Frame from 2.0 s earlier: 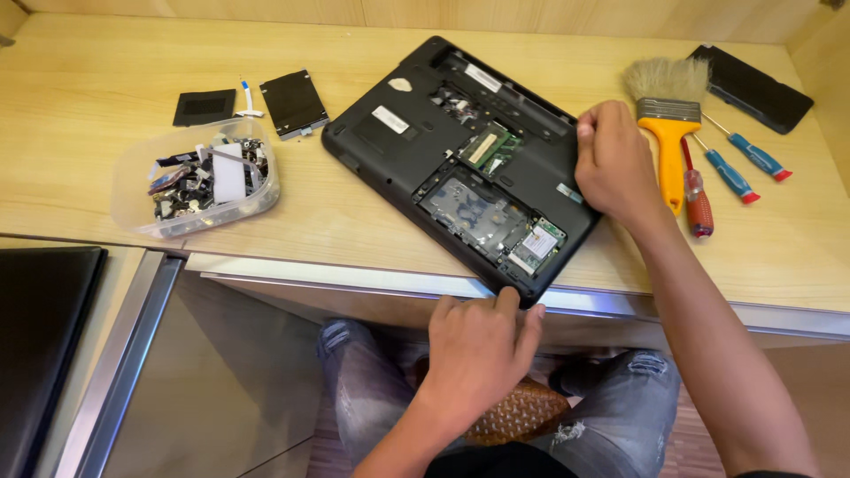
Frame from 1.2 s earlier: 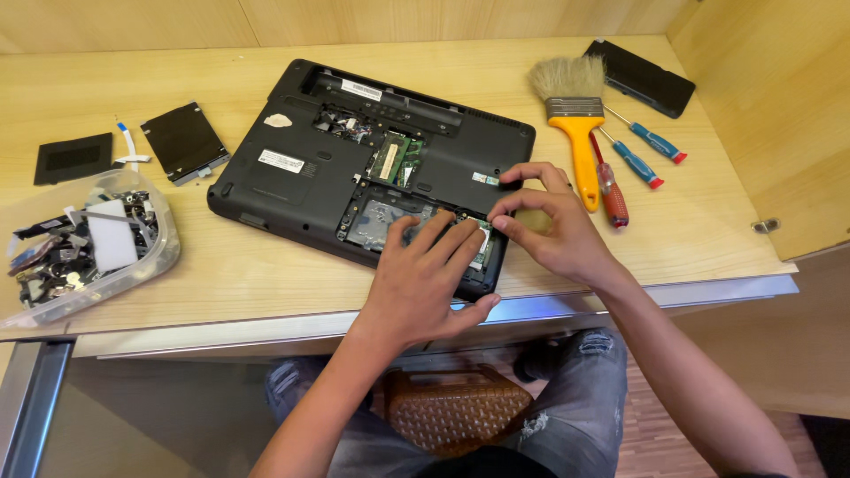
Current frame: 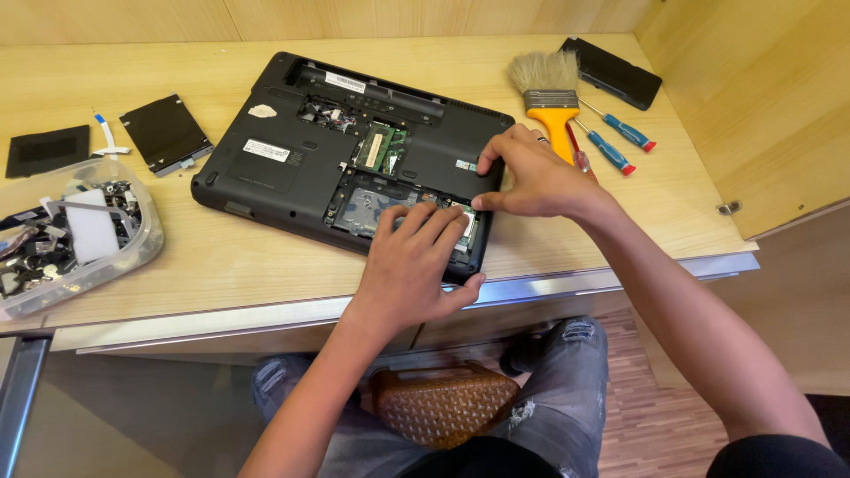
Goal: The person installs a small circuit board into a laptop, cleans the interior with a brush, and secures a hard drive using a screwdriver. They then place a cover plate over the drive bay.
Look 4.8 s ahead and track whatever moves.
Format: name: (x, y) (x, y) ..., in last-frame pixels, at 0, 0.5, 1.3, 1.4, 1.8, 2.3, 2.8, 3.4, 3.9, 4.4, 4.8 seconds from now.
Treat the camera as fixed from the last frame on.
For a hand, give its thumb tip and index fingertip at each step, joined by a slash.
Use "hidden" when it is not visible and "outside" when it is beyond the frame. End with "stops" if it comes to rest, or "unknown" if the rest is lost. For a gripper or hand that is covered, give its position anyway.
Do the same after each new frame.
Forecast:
red screwdriver: (582, 159) (582, 159) (582, 159) (582, 159) (582, 159) (595, 155) (663, 161) (557, 160) (557, 162) (528, 149) (528, 154)
left hand: (476, 273)/(464, 223) (480, 273)/(468, 226) (482, 273)/(475, 217) (487, 274)/(476, 215) (491, 275)/(477, 213) (488, 271)/(475, 212) (496, 269)/(475, 205) (495, 272)/(473, 204) stops
right hand: (482, 209)/(487, 176) (477, 211)/(486, 167) (630, 162)/(637, 147) (629, 167)/(641, 152) (614, 154)/(627, 139) (600, 177)/(612, 172) (753, 127)/(696, 125) (584, 138)/(578, 142) (587, 138)/(577, 141) (514, 124)/(541, 131) (494, 154)/(552, 137)

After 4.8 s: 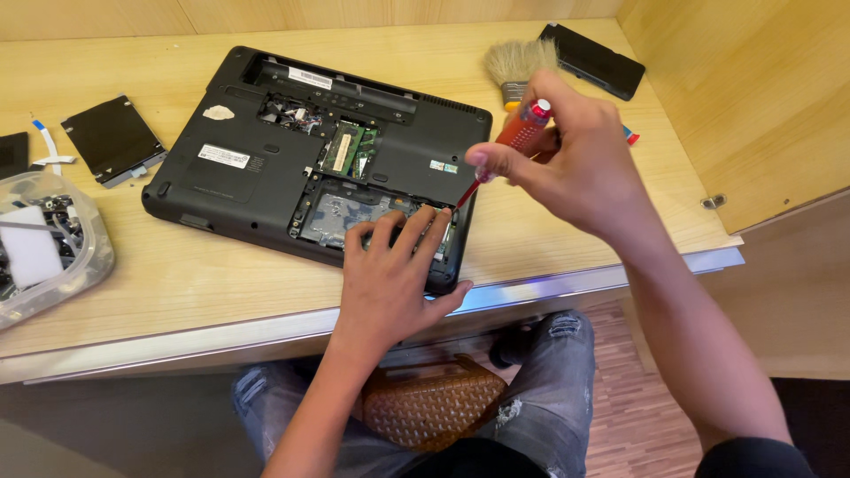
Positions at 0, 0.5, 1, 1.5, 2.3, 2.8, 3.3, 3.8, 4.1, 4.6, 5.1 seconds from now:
red screwdriver: (497, 159) (484, 172) (483, 175) (467, 174) (462, 182) (464, 187) (464, 188) (462, 192) (467, 184) (467, 183) (458, 198)
right hand: (462, 158)/(524, 138) (478, 139)/(522, 144) (495, 171)/(518, 160) (462, 154)/(492, 147) (452, 174)/(496, 139) (438, 169)/(503, 142) (441, 159)/(515, 154) (440, 171)/(515, 156) (484, 157)/(497, 151) (474, 171)/(502, 153) (461, 178)/(499, 157)

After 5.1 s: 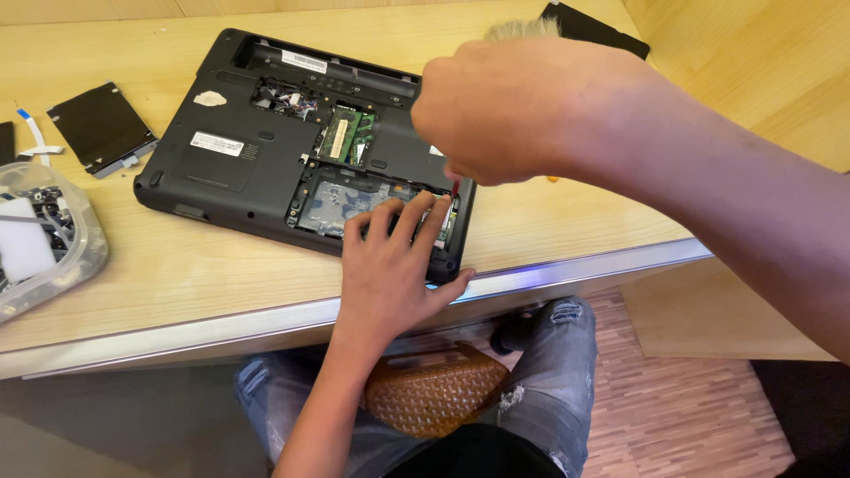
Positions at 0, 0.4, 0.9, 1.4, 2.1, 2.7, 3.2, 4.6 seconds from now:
red screwdriver: (456, 185) (461, 174) (463, 173) (459, 177) (459, 161) (452, 191) (457, 166) (452, 169)
right hand: (458, 164)/(498, 142) (491, 135)/(487, 143) (481, 141)/(480, 135) (489, 142)/(472, 136) (456, 142)/(473, 106) (434, 168)/(470, 125) (461, 154)/(479, 120) (427, 151)/(522, 138)

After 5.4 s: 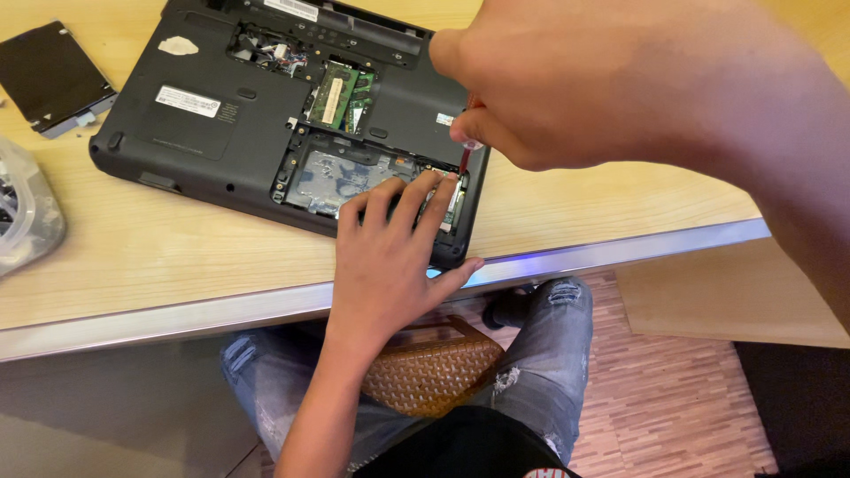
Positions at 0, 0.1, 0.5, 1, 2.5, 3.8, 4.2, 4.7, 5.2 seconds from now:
red screwdriver: (471, 143) (470, 140) (498, 125) (482, 120) (480, 154) (490, 141) (498, 129) (482, 130) (495, 136)
left hand: (480, 256)/(447, 179) (480, 256)/(447, 182) (480, 260)/(446, 182) (479, 259)/(446, 182) (481, 258)/(448, 184) (484, 255)/(448, 178) (485, 259)/(453, 180) (482, 253)/(448, 177) (475, 286)/(431, 191)
right hand: (468, 121)/(532, 84) (465, 120)/(546, 84) (546, 119)/(525, 66) (533, 96)/(521, 76) (482, 136)/(565, 108) (495, 128)/(563, 92) (556, 97)/(548, 103) (548, 108)/(527, 111) (514, 116)/(547, 98)

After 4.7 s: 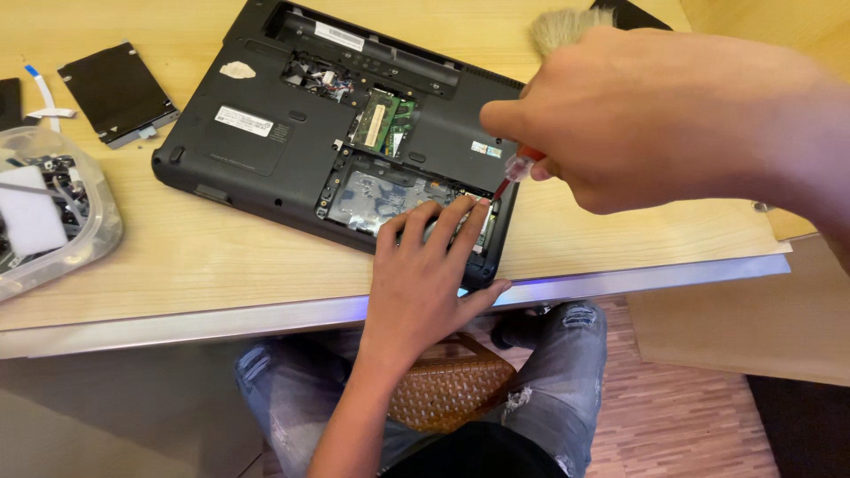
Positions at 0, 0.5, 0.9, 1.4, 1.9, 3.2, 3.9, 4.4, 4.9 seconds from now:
black laptop: (351, 137) (351, 137) (351, 137) (396, 159) (403, 156) stops
red screwdriver: (519, 166) (533, 173) (633, 152) (640, 97) (633, 129) (645, 134) (632, 138) (628, 140) (625, 142)
left hand: (509, 277)/(482, 205) (502, 308)/(466, 218) (510, 292)/(480, 226) (536, 189)/(531, 153) (523, 162)/(519, 160) (529, 166)/(539, 163) (514, 160)/(530, 163) (512, 158)/(522, 168) (521, 157)/(542, 160)
right hand: (582, 150)/(561, 151) (552, 158)/(582, 142) (654, 172)/(662, 155) (649, 129)/(651, 110) (643, 159)/(649, 140) (655, 161)/(657, 144) (643, 164)/(645, 147) stops

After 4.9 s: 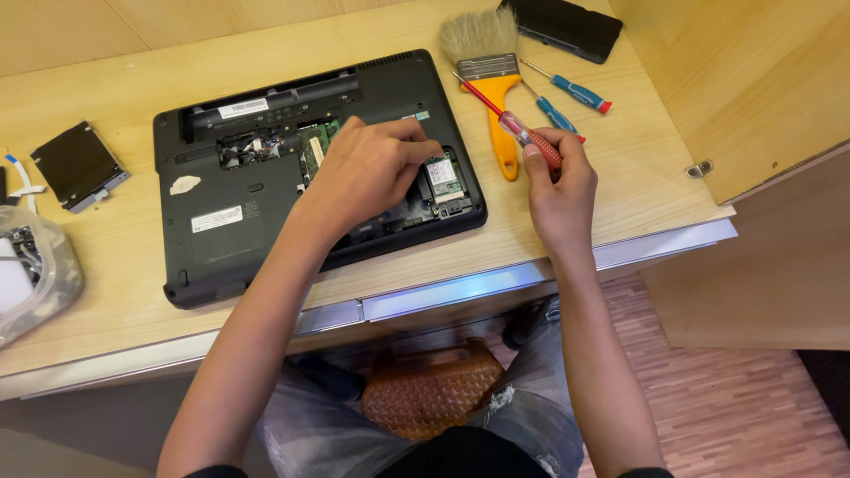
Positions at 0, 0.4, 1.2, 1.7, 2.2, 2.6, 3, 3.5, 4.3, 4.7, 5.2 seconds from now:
left hand: (414, 160)/(436, 159) (410, 165)/(436, 157) (412, 165)/(436, 156) (412, 163)/(436, 154) (412, 165)/(437, 153) (412, 164)/(439, 154) (412, 166)/(439, 160) (412, 164)/(439, 156) (402, 167)/(425, 157) (404, 165)/(423, 162) (409, 170)/(417, 171)

